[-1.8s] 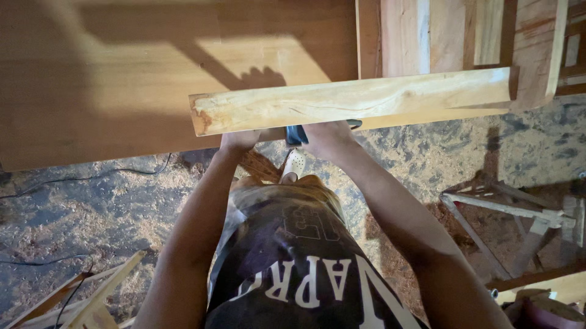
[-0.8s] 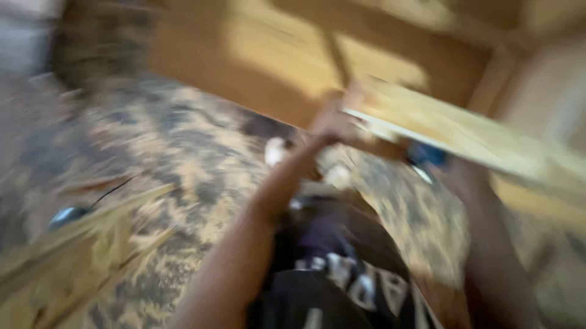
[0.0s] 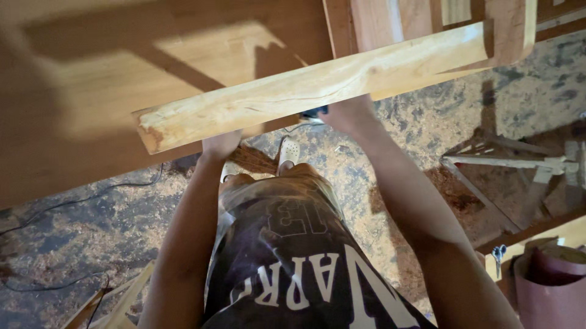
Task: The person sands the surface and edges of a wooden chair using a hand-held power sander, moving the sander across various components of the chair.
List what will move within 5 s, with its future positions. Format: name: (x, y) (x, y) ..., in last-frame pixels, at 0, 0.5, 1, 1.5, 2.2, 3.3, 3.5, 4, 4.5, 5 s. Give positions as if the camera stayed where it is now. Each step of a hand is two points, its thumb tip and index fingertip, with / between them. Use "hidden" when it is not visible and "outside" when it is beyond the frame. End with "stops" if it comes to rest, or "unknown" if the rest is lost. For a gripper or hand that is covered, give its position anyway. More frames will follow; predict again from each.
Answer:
blue corded palm sander: (317, 113) (274, 121) (275, 122) (277, 123) (262, 141) (243, 140) (249, 139) (262, 141) (276, 143) (233, 130)
left hand: (240, 119)/(239, 111) (242, 119)/(237, 107) (242, 121)/(235, 107) (237, 129)/(235, 111) (219, 134)/(223, 109) (222, 133)/(226, 112) (220, 133)/(226, 112) (221, 133)/(225, 112) (231, 168)/(234, 146) (241, 168)/(219, 119)
right hand: (319, 111)/(319, 87) (281, 115)/(275, 98) (260, 98)/(257, 87) (283, 135)/(289, 98) (258, 144)/(286, 113) (245, 143)/(267, 130) (251, 141)/(273, 131) (281, 125)/(295, 115) (273, 149)/(303, 136) (225, 132)/(257, 125)

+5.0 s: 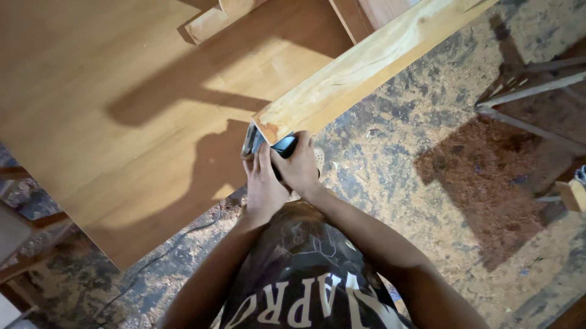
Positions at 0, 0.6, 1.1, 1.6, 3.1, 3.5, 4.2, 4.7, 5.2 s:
blue corded palm sander: (277, 146) (273, 148) (261, 143) (266, 145) (261, 140) (273, 149) (269, 149) stops
left hand: (292, 178)/(263, 140) (256, 129)/(264, 113) (253, 134)/(253, 113) (259, 132)/(259, 118) (273, 133)/(268, 117) (277, 156)/(270, 124) (272, 151)/(271, 125) (271, 152)/(261, 129) (266, 141)/(268, 123)
right hand: (270, 151)/(296, 135) (292, 153)/(285, 133) (303, 132)/(293, 105) (286, 130)/(273, 109) (298, 124)/(281, 92) (295, 125)/(280, 98) (297, 126)/(280, 101) stops

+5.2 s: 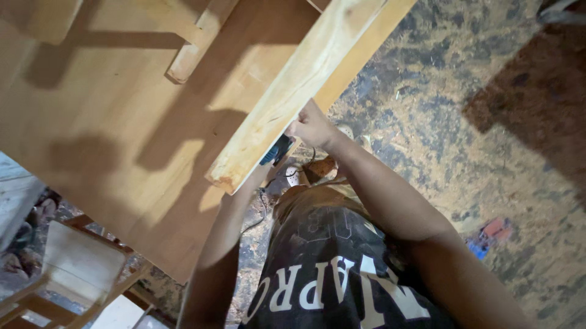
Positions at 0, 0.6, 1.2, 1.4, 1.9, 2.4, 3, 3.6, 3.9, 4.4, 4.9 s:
blue corded palm sander: (276, 150) (273, 161) (258, 128) (253, 137) (268, 166) (337, 163) (499, 68) outside (332, 17) (228, 155) (187, 174)
left hand: (273, 144)/(269, 126) (271, 157)/(267, 140) (269, 153)/(252, 122) (263, 158)/(243, 129) (273, 169)/(246, 146) (345, 179)/(332, 148) (452, 209)/(476, 118) (362, 163)/(364, 153) (286, 181)/(262, 162) (236, 181)/(242, 154) (243, 173)/(251, 153)
right hand: (285, 128)/(271, 105) (292, 122)/(281, 107) (302, 106)/(294, 102) (308, 107)/(297, 100) (309, 121)/(306, 103) (328, 181)/(352, 148) (491, 124)/outside outside outside (220, 146)/(204, 84) (175, 167)/(153, 106)

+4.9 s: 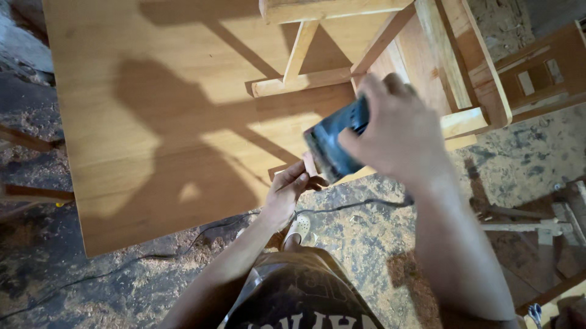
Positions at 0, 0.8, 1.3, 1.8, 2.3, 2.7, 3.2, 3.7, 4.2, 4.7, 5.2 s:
blue corded palm sander: (341, 140) (327, 144) (326, 144) (431, 119) (471, 111) (467, 121) (396, 136) (328, 153) (350, 149) (439, 124) (476, 120)
left hand: (308, 174)/(321, 165) (305, 175)/(315, 167) (306, 178)/(313, 169) (297, 178)/(300, 164) (300, 177)/(293, 159) (295, 174)/(307, 170) (303, 172)/(310, 159) (297, 177)/(305, 168) (295, 190)/(297, 171) (283, 184)/(288, 169) (295, 183)/(298, 169)
right hand: (348, 131)/(367, 96) (333, 136)/(353, 107) (329, 142)/(350, 112) (447, 111)/(463, 93) (489, 103)/(505, 83) (479, 113)/(501, 88) (407, 124)/(426, 104) (331, 142)/(353, 121) (349, 164)/(360, 127) (448, 114)/(469, 102) (491, 116)/(511, 90)

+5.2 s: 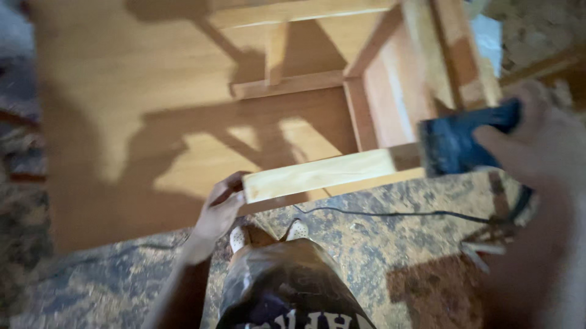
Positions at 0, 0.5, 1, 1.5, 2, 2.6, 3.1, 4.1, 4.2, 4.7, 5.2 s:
blue corded palm sander: (467, 139) (355, 154) (207, 171) (180, 172) (253, 158) (236, 161) (247, 154) (411, 133) (425, 130) (428, 73) (424, 62)
left hand: (244, 195)/(255, 179) (249, 193)/(262, 178) (247, 190)/(259, 177) (252, 177)/(265, 168) (249, 182)/(261, 171) (249, 180)/(262, 167) (252, 176)/(264, 162) (227, 173)/(234, 160) (227, 170)/(233, 158) (227, 169)/(235, 153) (285, 164)/(268, 133)
right hand: (485, 137)/(515, 105) (367, 145)/(398, 116) (210, 162)/(235, 135) (184, 182)/(204, 142) (255, 147)/(283, 123) (245, 155)/(280, 124) (248, 151)/(279, 119) (426, 123)/(457, 92) (437, 118)/(468, 86) (435, 48)/(461, 18) (427, 36)/(454, 0)

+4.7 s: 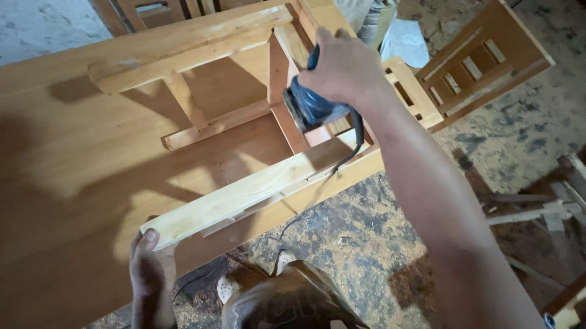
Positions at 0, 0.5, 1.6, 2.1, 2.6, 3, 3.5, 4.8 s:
blue corded palm sander: (314, 99) (307, 90) (294, 64) (287, 46) (304, 94) (320, 123) (299, 69) (326, 118)
left hand: (153, 235)/(165, 215) (199, 219)/(171, 195) (212, 236)/(188, 199) (208, 237)/(187, 197) (215, 235)/(189, 201) (216, 239)/(192, 203) (214, 244)/(195, 203) (218, 234)/(197, 202)
right hand: (307, 78)/(324, 46) (298, 69)/(312, 34) (290, 41)/(306, 20) (279, 23)/outside (308, 80)/(323, 52) (328, 111)/(342, 85) (297, 47)/(310, 24) (335, 107)/(347, 80)

